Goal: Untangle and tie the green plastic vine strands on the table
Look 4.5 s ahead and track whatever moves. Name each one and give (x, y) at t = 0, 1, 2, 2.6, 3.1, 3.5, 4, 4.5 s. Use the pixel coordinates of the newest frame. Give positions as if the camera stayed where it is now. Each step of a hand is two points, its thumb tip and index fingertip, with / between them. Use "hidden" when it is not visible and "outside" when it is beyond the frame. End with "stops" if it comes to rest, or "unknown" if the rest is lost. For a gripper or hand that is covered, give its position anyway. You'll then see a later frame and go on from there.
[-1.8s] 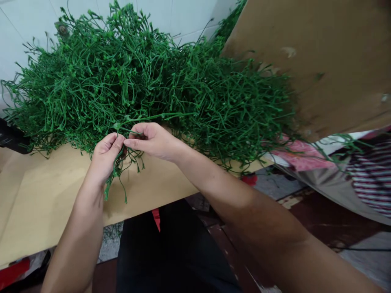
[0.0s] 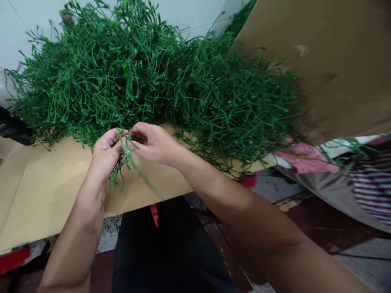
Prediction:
green plastic vine strand: (125, 150) (123, 149) (125, 143) (116, 167) (130, 143) (110, 185) (126, 138) (123, 135)
left hand: (136, 136)/(128, 134) (128, 142)/(127, 141) (135, 132)/(129, 144) (119, 148)/(117, 163) (133, 139)/(129, 154) (112, 140)/(111, 157) (130, 127)/(134, 133) (128, 129)/(128, 132)
right hand: (122, 144)/(131, 144) (126, 137)/(137, 142) (121, 146)/(129, 146) (129, 141)/(136, 147) (131, 122)/(142, 135) (226, 46)/(223, 65) (157, 115)/(158, 122) (132, 134)/(137, 143)

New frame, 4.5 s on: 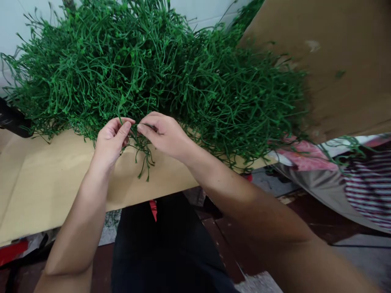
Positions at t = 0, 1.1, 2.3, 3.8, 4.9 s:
green plastic vine strand: (128, 127) (135, 131) (136, 134) (107, 138) (144, 128)
left hand: (134, 121)/(133, 124) (136, 125)/(133, 128) (142, 139)/(140, 138) (105, 105)/(102, 139) (153, 134)/(144, 132)
right hand: (138, 126)/(142, 136) (136, 135)/(138, 135) (133, 146)/(151, 143) (168, 99)/(174, 121) (149, 123)/(155, 131)

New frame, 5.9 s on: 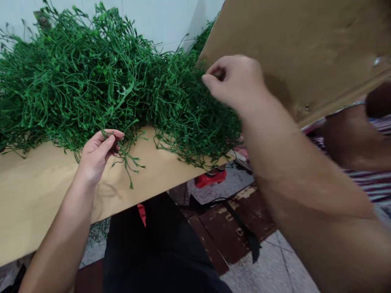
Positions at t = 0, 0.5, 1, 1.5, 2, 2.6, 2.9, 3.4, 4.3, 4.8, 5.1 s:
green plastic vine strand: (113, 126) (106, 134) (113, 131) (121, 134) (121, 137) (125, 137) (126, 139) (125, 141) (124, 138) (130, 124) (121, 131)
left hand: (118, 137)/(118, 136) (106, 131)/(111, 136) (114, 133)/(118, 137) (119, 135)/(122, 137) (121, 135)/(118, 139) (127, 144)/(123, 147) (130, 145)/(126, 146) (123, 144)/(124, 148) (129, 142)/(124, 155) (118, 139)/(116, 155) (106, 128)/(117, 137)
right hand: (201, 81)/(207, 82) (114, 150)/(118, 151) (112, 156)/(123, 153) (125, 150)/(126, 154) (123, 138)/(132, 148) (125, 147)/(127, 147) (125, 154)/(130, 154) (125, 148)/(129, 156) (123, 142)/(133, 152) (134, 109)/(146, 127) (137, 133)/(137, 141)

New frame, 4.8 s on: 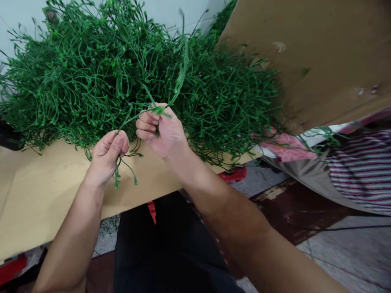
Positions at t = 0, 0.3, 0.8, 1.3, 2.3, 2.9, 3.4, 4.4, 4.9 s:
green plastic vine strand: (139, 118) (129, 126) (125, 126) (116, 132) (127, 132) (130, 131) (124, 126) (125, 135) (124, 133)
left hand: (126, 135)/(124, 152) (114, 124)/(125, 133) (119, 125)/(125, 128) (113, 122)/(118, 132) (129, 133)/(122, 134) (133, 136)/(124, 136) (122, 132)/(117, 134) (126, 135)/(121, 136) (121, 136)/(119, 137)
right hand: (143, 102)/(156, 121) (146, 128)/(146, 136) (143, 122)/(145, 115) (114, 144)/(127, 144) (129, 144)/(131, 151) (130, 143)/(131, 150) (127, 149)/(129, 144) (125, 147)/(127, 148) (128, 149)/(127, 153)

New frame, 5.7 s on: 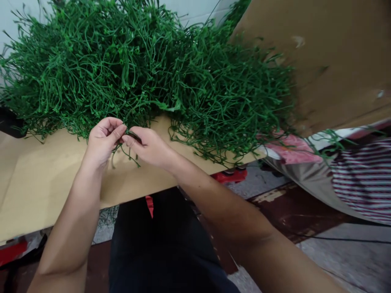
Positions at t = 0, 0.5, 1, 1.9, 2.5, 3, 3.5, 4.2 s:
green plastic vine strand: (129, 122) (79, 107) (106, 108) (107, 112) (81, 99) hidden hidden hidden
small green plastic sprig: hidden hidden hidden hidden (107, 192) (139, 149) hidden hidden
left hand: (130, 127)/(122, 126) (93, 116)/(84, 125) (114, 112)/(106, 122) (113, 115)/(109, 123) (102, 122)/(94, 128) unknown
right hand: (120, 137)/(131, 144) (129, 150)/(133, 155) (129, 127)/(138, 129) (106, 141)/(112, 144) (97, 181)/(109, 186) (138, 128)/(142, 143) (190, 100)/(198, 111) (99, 45)/(112, 29)

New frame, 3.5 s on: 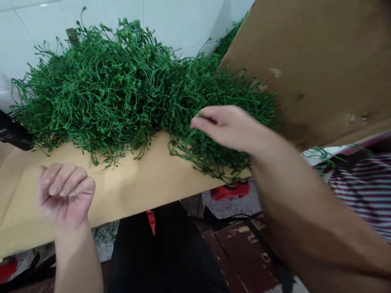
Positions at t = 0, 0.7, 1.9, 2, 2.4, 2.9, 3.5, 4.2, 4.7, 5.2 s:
tangled green plastic vine strand: hidden hidden (120, 138) (121, 142) (119, 139) (114, 152) (135, 136) (128, 146) (131, 145) (135, 147)
left hand: (39, 162)/(45, 185) (100, 132)/(102, 146) (120, 139)/(123, 142) (123, 142)/(123, 145) (119, 149)/(111, 155) (108, 181)/(106, 185) (128, 126)/(129, 122) (120, 161)/(126, 165) (115, 151)/(113, 141) (127, 142)/(124, 143)
right hand: (188, 121)/(195, 130) (109, 75)/(120, 63) (124, 140)/(115, 147) (125, 147)/(116, 151) (129, 110)/(134, 117) (117, 114)/(122, 121) (131, 124)/(137, 127) (117, 126)/(127, 130) (122, 132)/(130, 135) (125, 136)/(134, 138)

